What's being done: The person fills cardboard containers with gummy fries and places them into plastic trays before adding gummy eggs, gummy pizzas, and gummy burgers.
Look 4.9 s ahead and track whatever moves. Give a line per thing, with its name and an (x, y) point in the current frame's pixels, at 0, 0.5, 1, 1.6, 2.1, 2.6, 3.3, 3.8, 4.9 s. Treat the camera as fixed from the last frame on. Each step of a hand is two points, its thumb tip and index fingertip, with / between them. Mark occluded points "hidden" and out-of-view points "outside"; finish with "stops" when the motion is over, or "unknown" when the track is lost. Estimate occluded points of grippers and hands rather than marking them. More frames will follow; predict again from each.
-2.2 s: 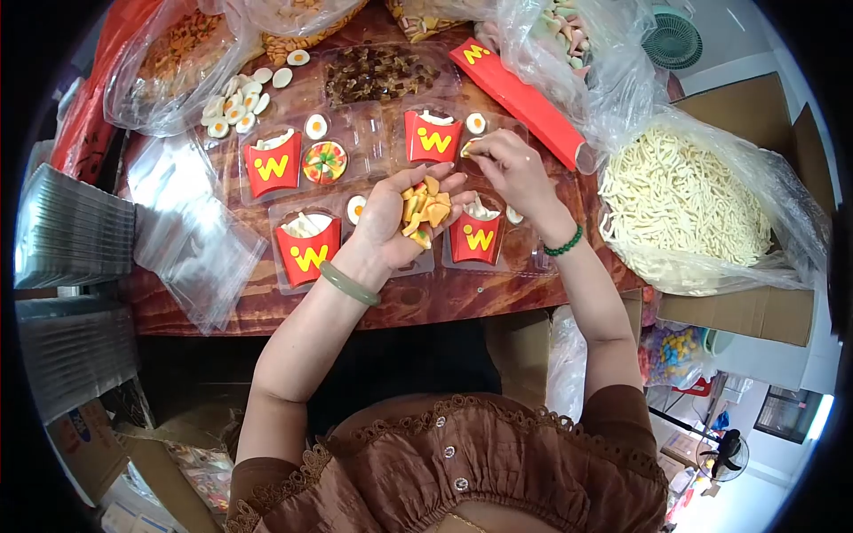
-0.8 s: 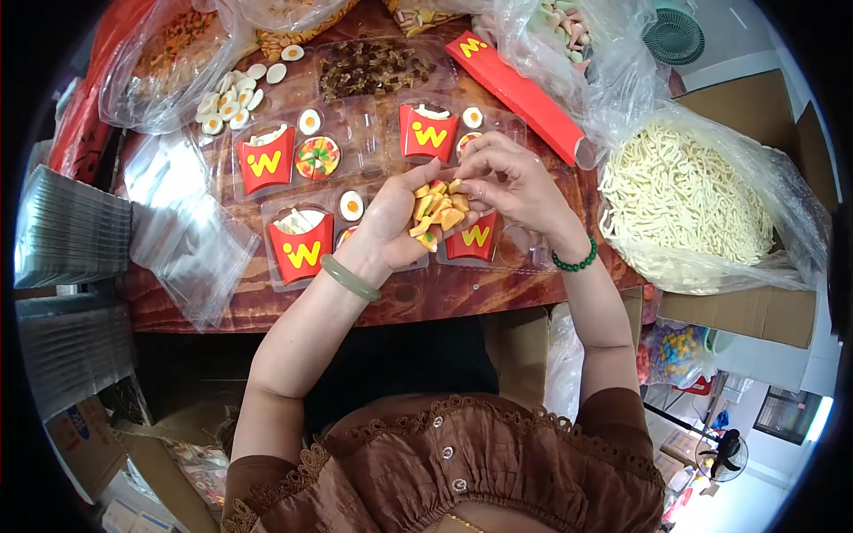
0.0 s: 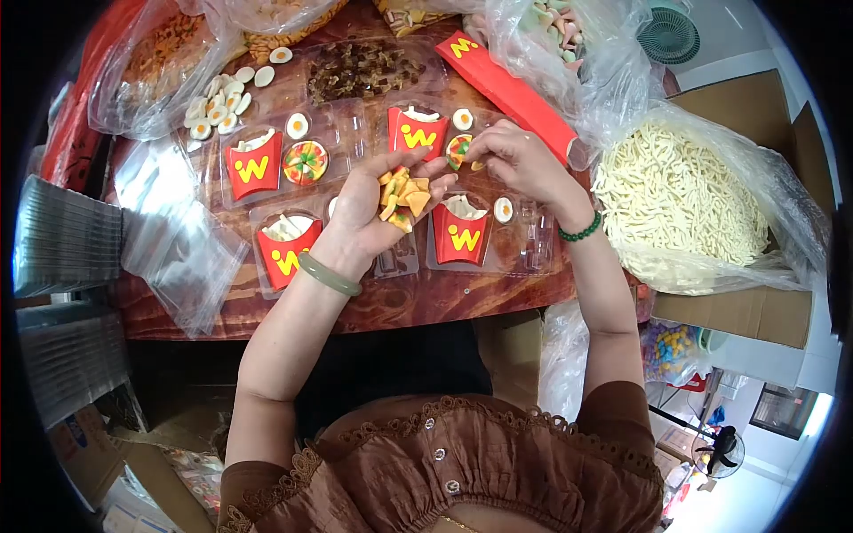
handful of gummy pizza slices: (403, 196) (406, 191) (413, 186) (436, 217) (417, 210) (427, 214) (414, 236) (439, 273) (456, 320)
gummy pizza slice: hidden hidden hidden hidden hidden (451, 187) (470, 159) hidden hidden
gummy pizza slice: hidden hidden hidden hidden hidden hidden hidden (473, 247) (515, 240)
left hand: (400, 152)/(430, 154) (395, 150)/(421, 151) (402, 151)/(431, 147) (430, 175)/(459, 172) (412, 170)/(444, 167) (417, 170)/(455, 168) (408, 190)/(445, 187) (431, 222)/(471, 218) (456, 277)/(491, 273)
right hand: (486, 156)/(476, 151) (479, 171)/(475, 155) (476, 176)/(473, 165) (468, 176)/(460, 164) (483, 167)/(486, 163) (464, 192)/(458, 178) (479, 158)/(481, 146) (484, 254)/(475, 239) (506, 285)/(504, 273)

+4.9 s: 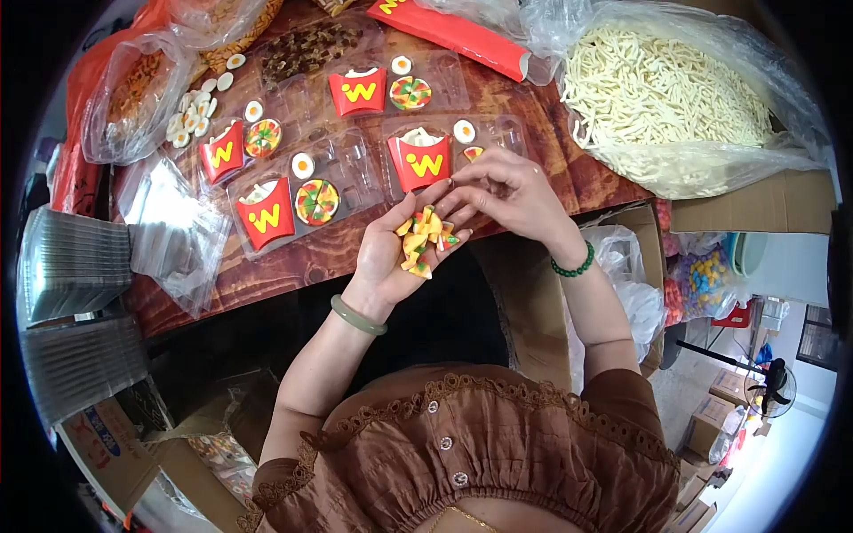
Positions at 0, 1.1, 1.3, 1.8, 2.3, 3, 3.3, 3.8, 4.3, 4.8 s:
handful of gummy pizza slices: (424, 240) (422, 226) (421, 225) (417, 219) (415, 224) (416, 224) (416, 221) (410, 224) stops
gummy pizza slice: (450, 183) (458, 162) (459, 159) (456, 152) (456, 152) (456, 152) (456, 152) (456, 152) hidden hidden
gummy pizza slice: hidden hidden hidden (448, 211) (458, 167) (454, 162) (454, 162) (454, 162) hidden hidden
gummy pizza slice: hidden hidden hidden hidden hidden (466, 181) (480, 196) (489, 193) (459, 163) (459, 168)
left hand: (411, 194)/(451, 184) (412, 181)/(444, 174) (410, 182)/(443, 172) (400, 177)/(434, 161) (397, 182)/(428, 168) (400, 180)/(431, 164) (400, 177)/(431, 161) (394, 180)/(426, 164) stops
right hand: (468, 193)/(461, 179) (472, 165)/(471, 156) (470, 163)/(469, 152) (456, 225)/(454, 215) (465, 167)/(463, 157) (481, 177)/(479, 163) (487, 180)/(485, 170) (502, 197)/(500, 188) (466, 169)/(466, 158) (469, 174)/(464, 162)

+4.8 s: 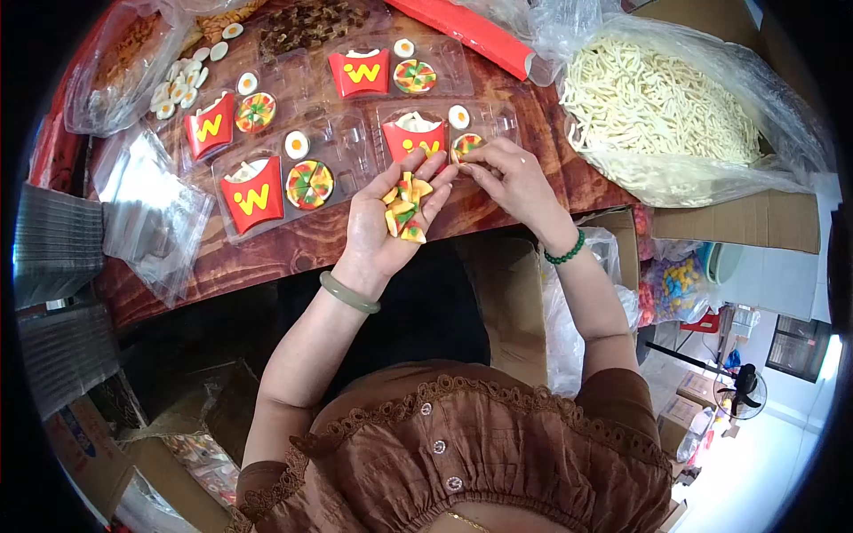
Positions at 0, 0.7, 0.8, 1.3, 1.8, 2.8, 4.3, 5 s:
handful of gummy pizza slices: (407, 208) (426, 217) (437, 224) (431, 228) (428, 224) (432, 218) (229, 123) hidden
left hand: (394, 164)/(425, 150) (419, 164)/(454, 154) (439, 172)/(471, 168) (434, 180)/(463, 173) (431, 178)/(461, 170) (438, 168)/(466, 165) (204, 76)/(222, 64) unknown
right hand: (471, 167)/(468, 154) (496, 184)/(493, 174) (506, 181)/(499, 173) (504, 170)/(495, 161) (498, 171)/(494, 162) (492, 145)/(494, 145) (530, 176)/(531, 166) (513, 166)/(515, 158)

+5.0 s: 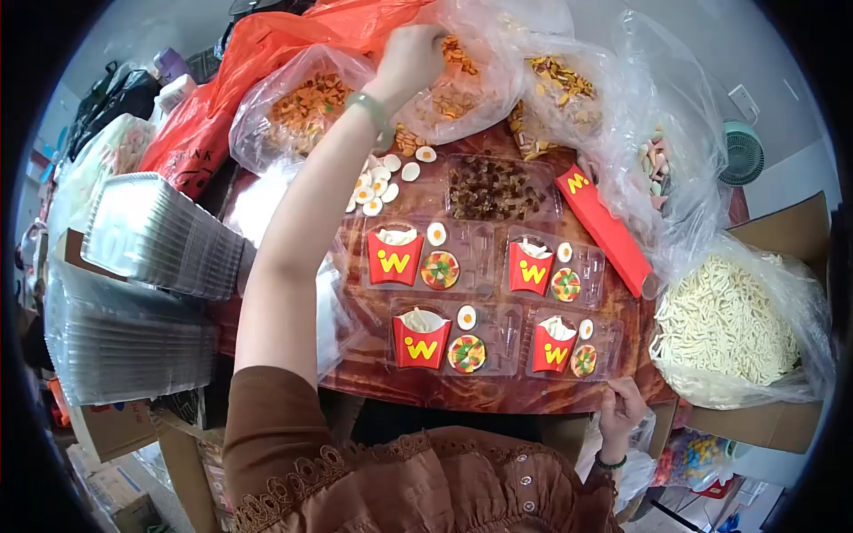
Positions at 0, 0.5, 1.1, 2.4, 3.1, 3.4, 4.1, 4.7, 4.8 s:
handful of gummy burgers: hidden hidden hidden (430, 298) (417, 297) (405, 299) (423, 322) (444, 385) (446, 386)
gummy burger: hidden hidden hidden hidden (474, 251) (462, 232) stops
left hand: (441, 40)/(445, 29) (450, 75)/(449, 74) (448, 27)/(452, 33) (423, 270)/(446, 253) (408, 265)/(432, 253) (397, 270)/(420, 256) (410, 287)/(441, 281) (449, 356)/(475, 346) (450, 358)/(477, 348)
right hand: (607, 389)/(610, 385) (593, 379)/(598, 373) (587, 383)/(590, 378) (451, 290)/(454, 267) (482, 250)/(478, 236) (464, 234)/(467, 225) (443, 311)/(431, 296) (489, 330)/(496, 316) (490, 333)/(494, 317)

